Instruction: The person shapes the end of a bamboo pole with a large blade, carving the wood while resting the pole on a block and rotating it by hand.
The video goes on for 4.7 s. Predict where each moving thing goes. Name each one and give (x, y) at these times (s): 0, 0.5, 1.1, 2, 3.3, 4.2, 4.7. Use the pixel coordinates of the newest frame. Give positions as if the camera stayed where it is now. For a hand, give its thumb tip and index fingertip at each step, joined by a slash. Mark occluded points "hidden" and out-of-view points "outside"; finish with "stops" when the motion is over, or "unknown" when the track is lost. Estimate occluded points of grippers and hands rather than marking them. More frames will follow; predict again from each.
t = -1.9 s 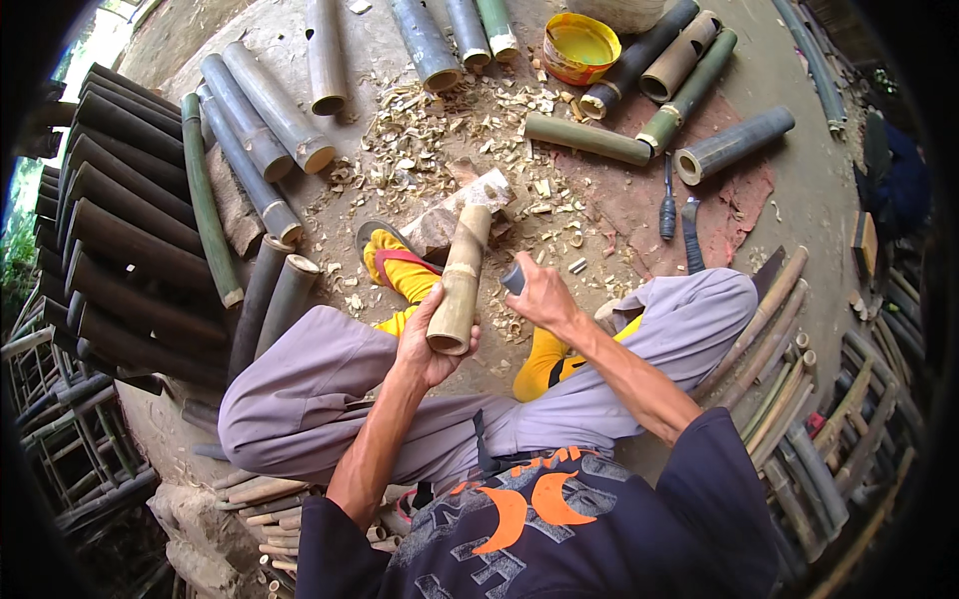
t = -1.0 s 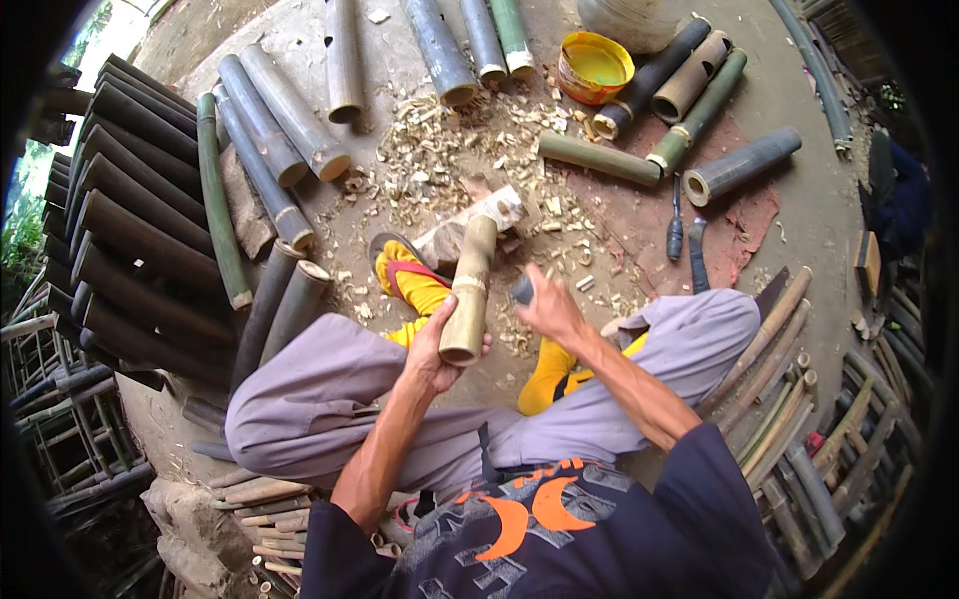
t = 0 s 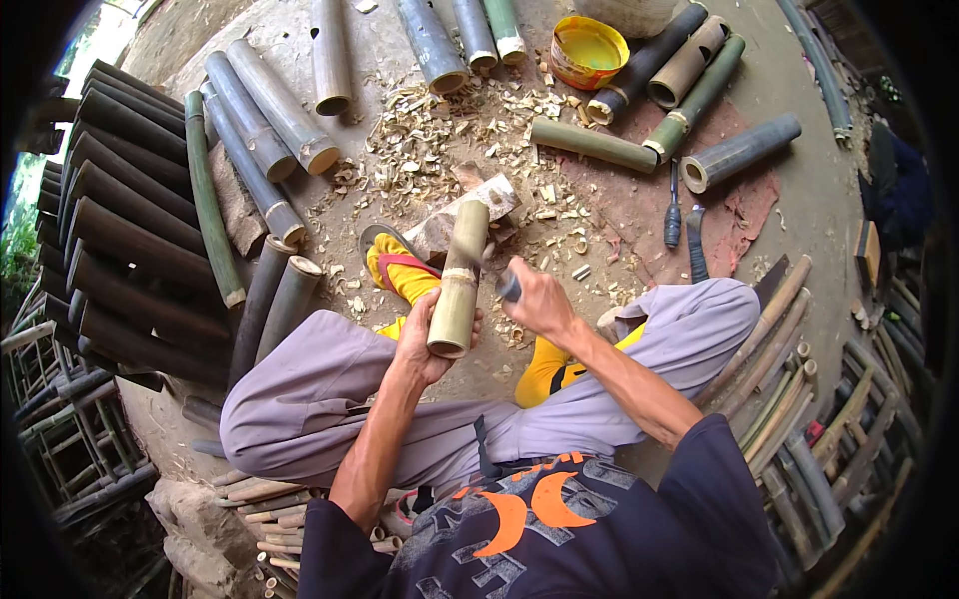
machete with grey handle: (479, 265) (439, 293) (490, 271) (466, 249) (420, 265) (508, 195) (496, 208)
short tan bamboo tube with node: (458, 279) (455, 278) (459, 278) (456, 276) (457, 277) (377, 157) (407, 197)
left hand: (431, 285)/(464, 293) (424, 286)/(459, 291) (432, 283)/(466, 290) (428, 281)/(458, 286) (427, 286)/(456, 290) (369, 134)/(351, 130) (350, 172)/(343, 171)
right hand: (508, 299)/(512, 287) (500, 308)/(504, 294) (507, 301)/(514, 286) (505, 296)/(513, 285) (502, 299)/(508, 283) (518, 280)/(537, 258) (513, 270)/(527, 251)

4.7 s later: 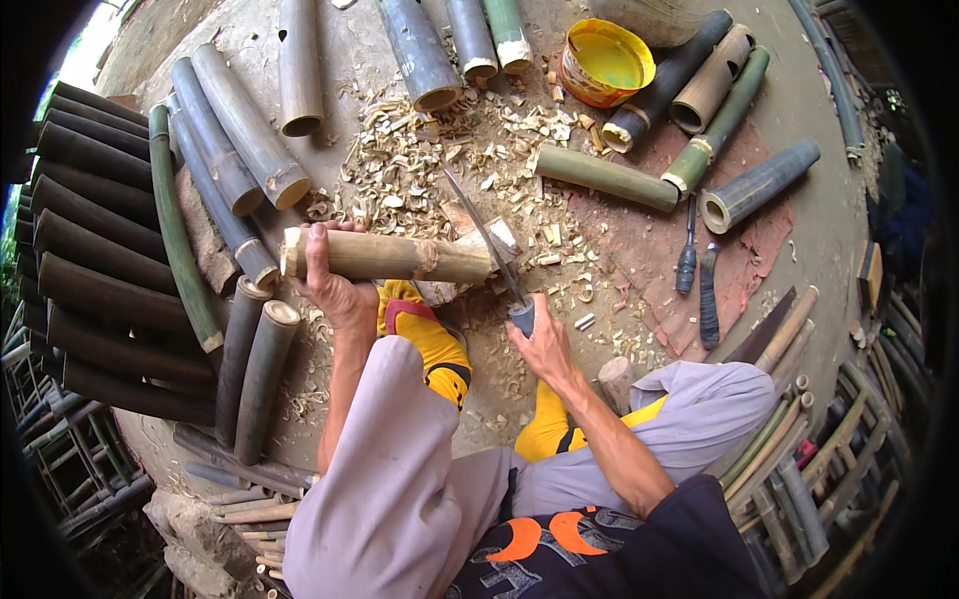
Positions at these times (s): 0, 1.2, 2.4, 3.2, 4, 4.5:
machete with grey handle: (494, 252) (527, 182) (469, 219) (470, 230) (469, 224) (478, 220)
short tan bamboo tube with node: (390, 258) (392, 274) (374, 266) (383, 276) (388, 268) (374, 274)
left hand: (319, 232)/(313, 225) (353, 276)/(320, 237) (325, 256)/(303, 231) (352, 295)/(324, 242) (329, 255)/(307, 239) (325, 270)/(300, 243)
right hand: (512, 324)/(528, 302) (498, 307)/(521, 286) (501, 309)/(517, 284) (504, 302)/(514, 281) (498, 302)/(512, 286) (505, 295)/(513, 278)

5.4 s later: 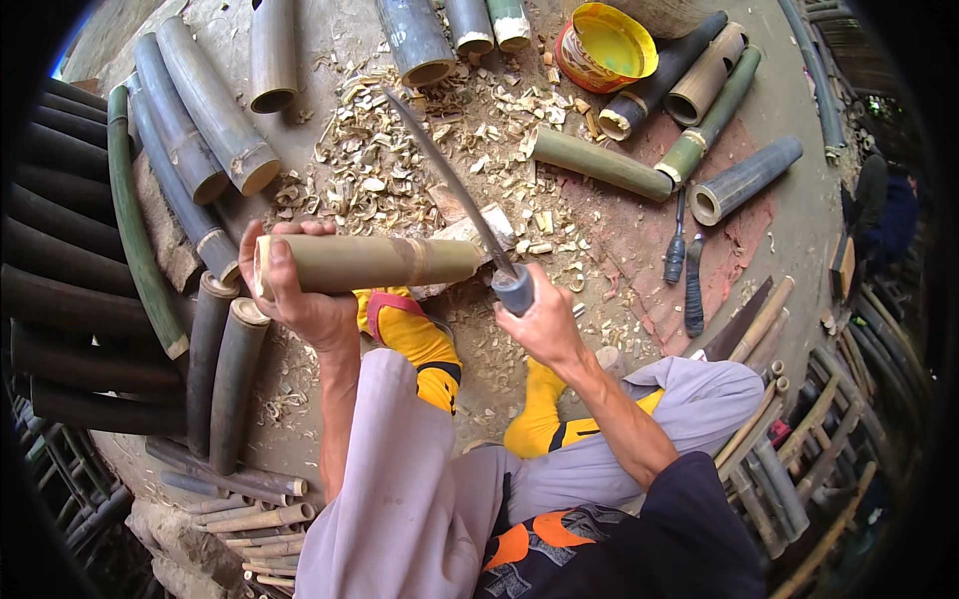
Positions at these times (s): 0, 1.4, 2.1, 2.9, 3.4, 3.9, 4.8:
machete with grey handle: (466, 202) (506, 249) (469, 205) (475, 202) (465, 206) (492, 165) (576, 122)
short tan bamboo tube with node: (369, 264) (388, 275) (368, 268) (387, 279) (385, 290) (389, 307) (307, 185)
short smooth olive bamboo tube: (601, 163) (601, 163) (601, 163) (601, 163) (601, 163) (601, 163) (582, 155)
left hand: (288, 247)/(264, 220) (318, 287)/(275, 250) (264, 260)/(239, 237) (303, 294)/(270, 275) (314, 315)/(277, 297) (340, 362)/(297, 322) (331, 258)/(336, 245)
right hand: (501, 299)/(512, 276) (505, 297)/(515, 278) (506, 292)/(515, 274) (509, 278)/(514, 262) (503, 298)/(510, 279) (509, 306)/(516, 287) (623, 183)/(633, 167)

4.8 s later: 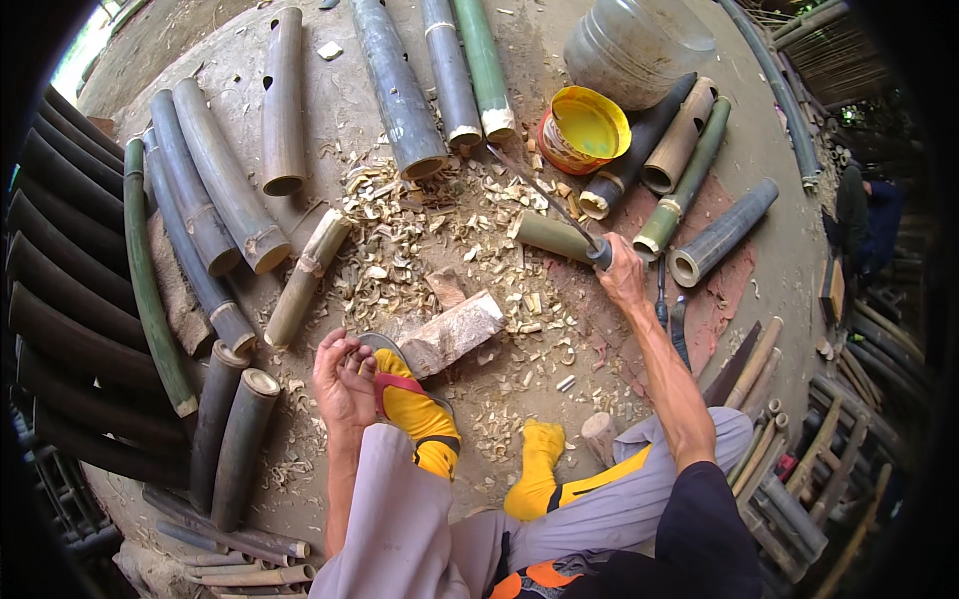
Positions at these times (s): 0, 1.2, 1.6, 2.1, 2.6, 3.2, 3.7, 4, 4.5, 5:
machete with grey handle: (554, 205) (528, 235) (492, 289) (460, 302) (472, 302) (538, 252) (501, 249) (467, 293) (461, 289) (496, 261)
short smooth olive bamboo tube: (560, 238) (430, 356) (377, 353) (400, 359) (388, 356) (382, 361) (370, 350) (383, 354) (381, 362) (391, 364)
left hand: (336, 341)/(340, 329) (444, 328)/(437, 297) (344, 339)/(304, 301) (363, 350)/(322, 309) (333, 352)/(294, 308) (335, 371)/(304, 323) (294, 342)/(273, 315) (322, 346)/(293, 316) (342, 353)/(298, 315) (353, 374)/(308, 325)
right hand: (601, 258)/(609, 242) (527, 389)/(536, 338) (511, 397)/(525, 366) (488, 377)/(503, 360) (492, 380)/(506, 361) (500, 383)/(519, 365) (492, 388)/(517, 360) (500, 370)/(509, 352) (489, 383)/(501, 358) (494, 385)/(513, 369)

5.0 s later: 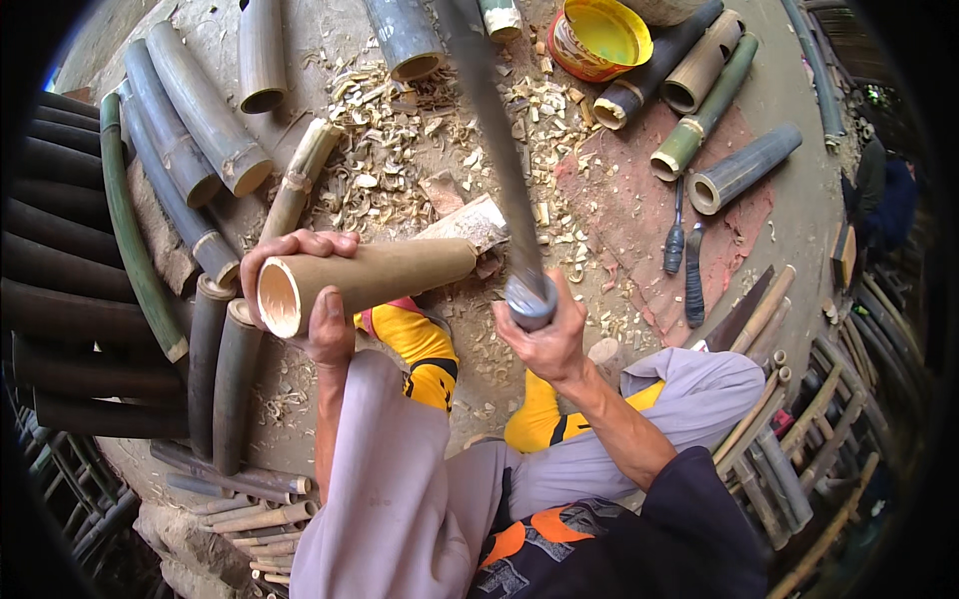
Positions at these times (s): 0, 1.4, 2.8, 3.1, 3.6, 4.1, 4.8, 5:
machete with grey handle: (505, 165) (506, 254) (460, 210) (497, 255) (535, 179) (458, 205) (555, 144) (451, 205)
short smooth olive bamboo tube: (369, 279) (370, 267) (381, 269) (378, 276) (365, 263) (385, 267) (380, 280) (383, 240)
left hand: (330, 293)/(281, 239) (310, 283)/(272, 228) (339, 281)/(286, 233) (334, 300)/(288, 230) (279, 256)/(241, 235) (313, 280)/(266, 236) (336, 305)/(272, 248) (340, 232)/(264, 192)
right hand: (500, 304)/(521, 287) (495, 285)/(509, 260) (505, 288)/(510, 272) (498, 293)/(505, 276) (501, 287)/(521, 269) (503, 286)/(508, 270) (508, 289)/(517, 269) (505, 287)/(507, 265)

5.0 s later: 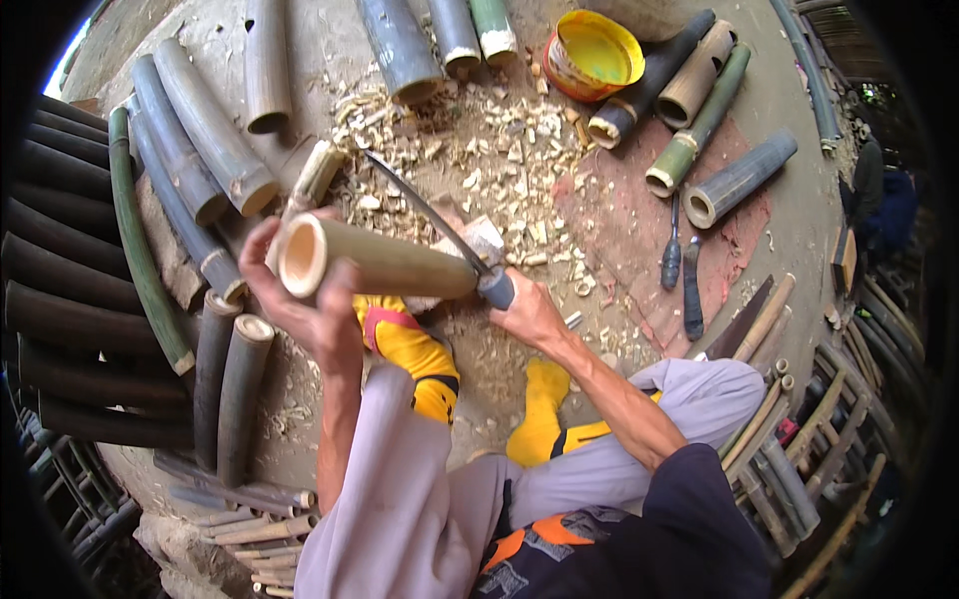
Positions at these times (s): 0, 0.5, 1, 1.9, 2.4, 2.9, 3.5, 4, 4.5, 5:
machete with grey handle: (444, 228) (457, 220) (446, 229) (448, 237) (499, 173) (459, 224) (525, 176) (495, 275) (524, 229) (451, 229)
short smooth olive bamboo tube: (378, 265) (367, 294) (369, 312) (296, 299) (353, 298) (369, 284) (364, 289) (373, 289) (367, 277) (374, 284)
left hand: (336, 258)/(265, 219) (311, 310)/(269, 264) (348, 346)/(293, 291) (330, 295)/(299, 270) (325, 298)/(290, 261) (347, 281)/(304, 244) (356, 303)/(311, 243) (381, 305)/(330, 243) (332, 271)/(295, 238) (351, 296)/(304, 237)
right hand: (499, 306)/(500, 285) (494, 299)/(495, 281) (492, 318)/(496, 299) (489, 316)/(498, 292) (496, 332)/(522, 290) (490, 310)/(503, 288) (493, 319)/(511, 295) (487, 307)/(499, 288) stops

